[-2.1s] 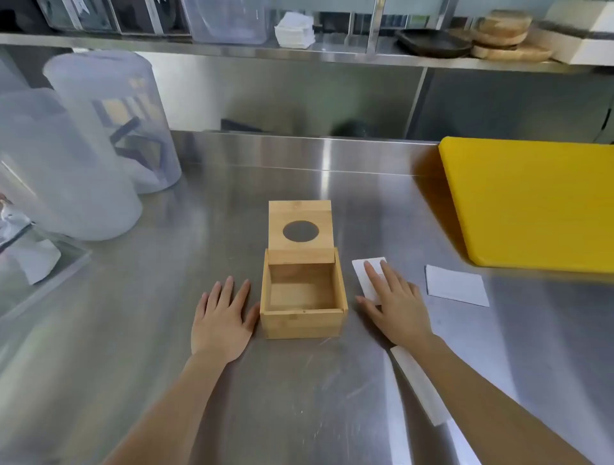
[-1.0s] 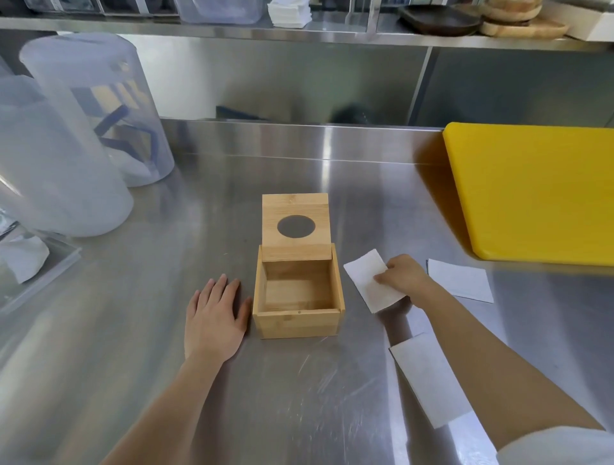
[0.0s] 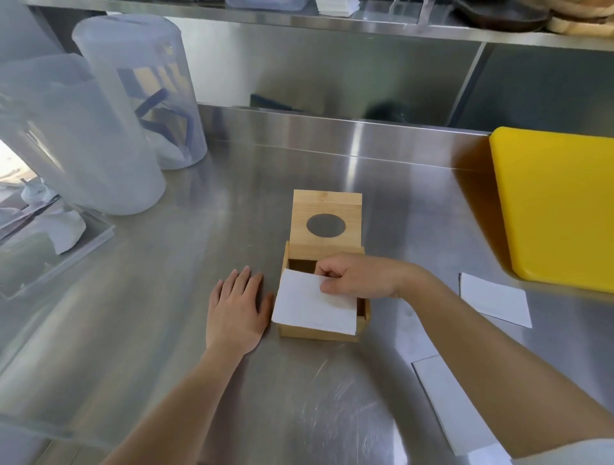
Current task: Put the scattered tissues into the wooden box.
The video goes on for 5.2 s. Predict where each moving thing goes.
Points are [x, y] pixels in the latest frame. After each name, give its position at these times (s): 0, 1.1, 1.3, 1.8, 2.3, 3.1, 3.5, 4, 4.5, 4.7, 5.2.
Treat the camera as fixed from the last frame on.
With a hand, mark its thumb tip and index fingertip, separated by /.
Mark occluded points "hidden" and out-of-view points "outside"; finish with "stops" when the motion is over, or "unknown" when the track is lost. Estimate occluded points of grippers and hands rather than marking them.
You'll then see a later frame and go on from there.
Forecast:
white folded tissue: [453, 405] [453, 405] [453, 405] [454, 403] [441, 388] [325, 284] [320, 301] stops
white folded tissue: [495, 300] [495, 300] [495, 300] [495, 300] [495, 300] [495, 300] [495, 300] [495, 300] [495, 300] [480, 296] [493, 303]
left hand: [266, 296]/[258, 277] [267, 293]/[258, 277] [263, 295]/[257, 277] [260, 297]/[255, 280] [260, 299]/[254, 284] [259, 298]/[255, 288] stops
right hand: [320, 286]/[323, 293] [314, 273]/[317, 275] [362, 264]/[361, 266] [435, 398]/[467, 366] [432, 376]/[432, 358] [337, 261]/[328, 271] [324, 283]/[314, 295] [307, 293]/[295, 267] [456, 266]/[448, 246] [494, 297]/[476, 267] [492, 302]/[496, 288]

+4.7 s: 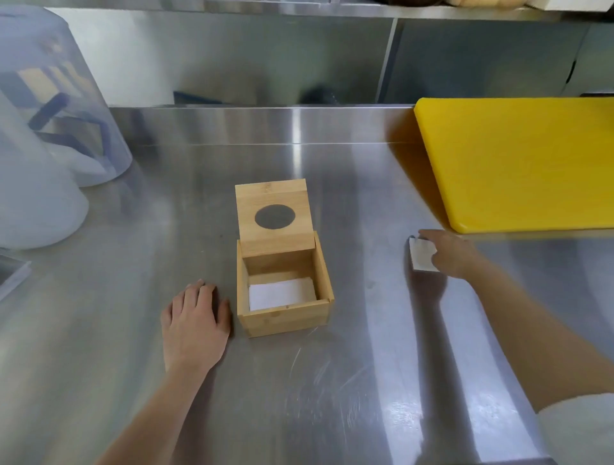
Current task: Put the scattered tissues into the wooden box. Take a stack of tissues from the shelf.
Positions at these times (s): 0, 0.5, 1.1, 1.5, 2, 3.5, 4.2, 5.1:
white folded tissue: [428, 256] [440, 260] [341, 240] [272, 288] [278, 293] [273, 284] stops
left hand: [219, 305]/[211, 297] [218, 307]/[212, 298] [220, 299]/[213, 296] [219, 305]/[214, 298] [221, 301]/[215, 296] [189, 159]/[188, 159] outside outside
right hand: [440, 255]/[421, 231] [439, 260]/[441, 246] [347, 224]/[340, 231] [284, 264]/[282, 270] [278, 281]/[283, 289] [229, 178]/[222, 168] outside outside

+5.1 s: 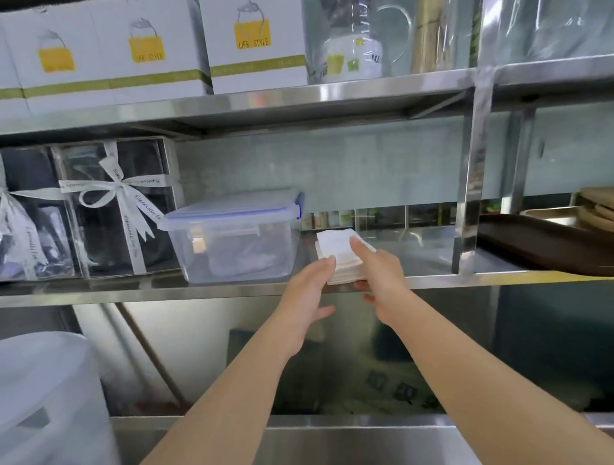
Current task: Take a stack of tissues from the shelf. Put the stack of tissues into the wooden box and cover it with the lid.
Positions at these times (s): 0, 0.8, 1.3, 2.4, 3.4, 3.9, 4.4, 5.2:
stack of white tissues: [341, 255] [349, 317] [338, 426] hidden hidden hidden hidden hidden
left hand: [334, 255]/[335, 257] [291, 284]/[338, 304] [327, 425]/[321, 430] unknown
right hand: [353, 241]/[352, 254] [365, 296]/[360, 294] [355, 388]/[344, 393] unknown

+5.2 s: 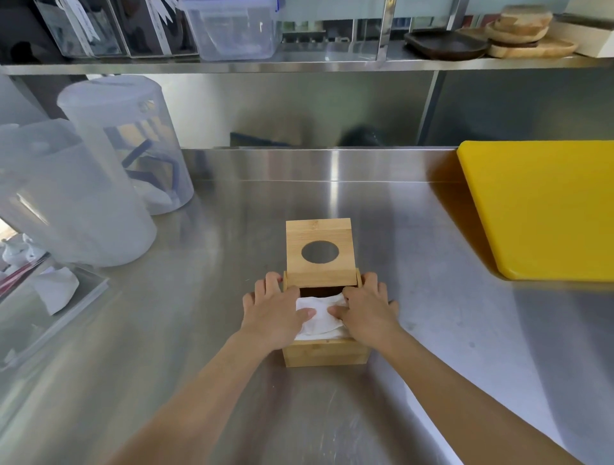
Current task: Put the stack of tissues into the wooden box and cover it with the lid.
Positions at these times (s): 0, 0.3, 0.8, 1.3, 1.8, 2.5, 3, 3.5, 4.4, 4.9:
wooden box lid with oval hole: [319, 252] [319, 252] [319, 252] [319, 252] [319, 252] [318, 250] [322, 270] [326, 289] [326, 306] [320, 306]
left hand: [312, 303]/[297, 301] [312, 303]/[296, 299] [321, 310]/[319, 301] [302, 325]/[306, 315] [315, 321]/[313, 311] [291, 279]/[295, 262] [283, 282]/[292, 272] [294, 294]/[311, 291] [337, 323]/[306, 268] [338, 326]/[311, 272]
right hand: [331, 301]/[345, 307] [334, 298]/[346, 303] [334, 307]/[334, 303] [349, 315]/[347, 326] [347, 306]/[336, 314] [345, 284]/[337, 263] [356, 284]/[344, 272] [359, 289]/[338, 292] [352, 312]/[333, 290] [327, 301]/[310, 304]

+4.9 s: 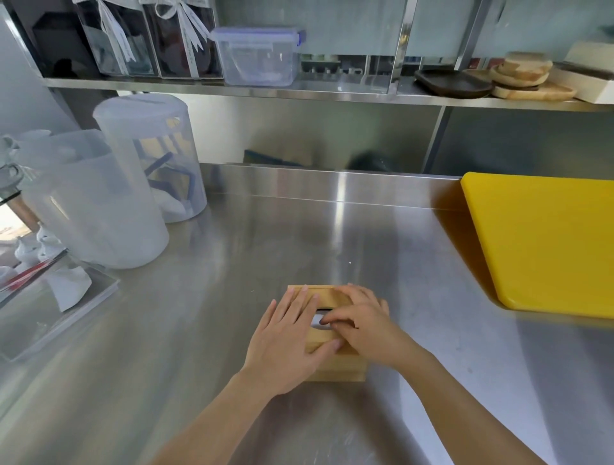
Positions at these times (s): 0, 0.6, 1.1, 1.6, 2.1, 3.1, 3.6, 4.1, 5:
stack of white tissues: [321, 319] hidden hidden hidden [316, 323] [329, 324] [328, 325] [330, 325] [334, 322]
left hand: [339, 340]/[315, 286] [338, 342]/[319, 287] [341, 341]/[322, 288] [342, 340]/[321, 289] [341, 342]/[322, 294] [323, 306]/[324, 309] [318, 315]/[317, 315] [311, 314]/[312, 319] [329, 318]/[319, 322]
right hand: [329, 316]/[312, 317] [330, 326]/[318, 312] [321, 319]/[319, 316] [322, 307]/[319, 308] [328, 332]/[334, 339] [334, 309]/[324, 298] [333, 306]/[328, 314] [334, 312]/[324, 312] [341, 305]/[336, 310]

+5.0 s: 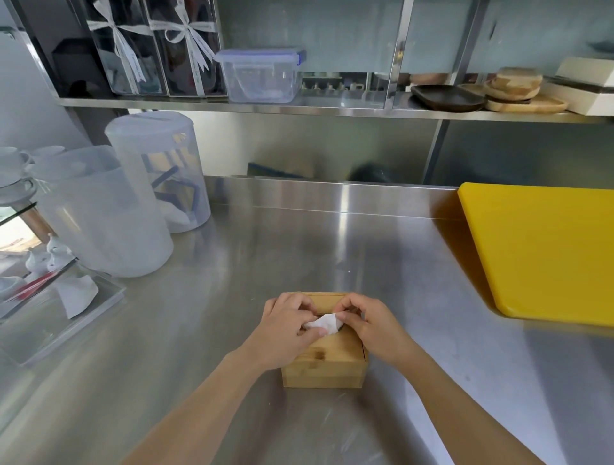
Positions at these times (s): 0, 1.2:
left hand: [326, 324]/[317, 328] [306, 299]/[303, 315]
right hand: [338, 312]/[333, 317] [344, 300]/[342, 308]

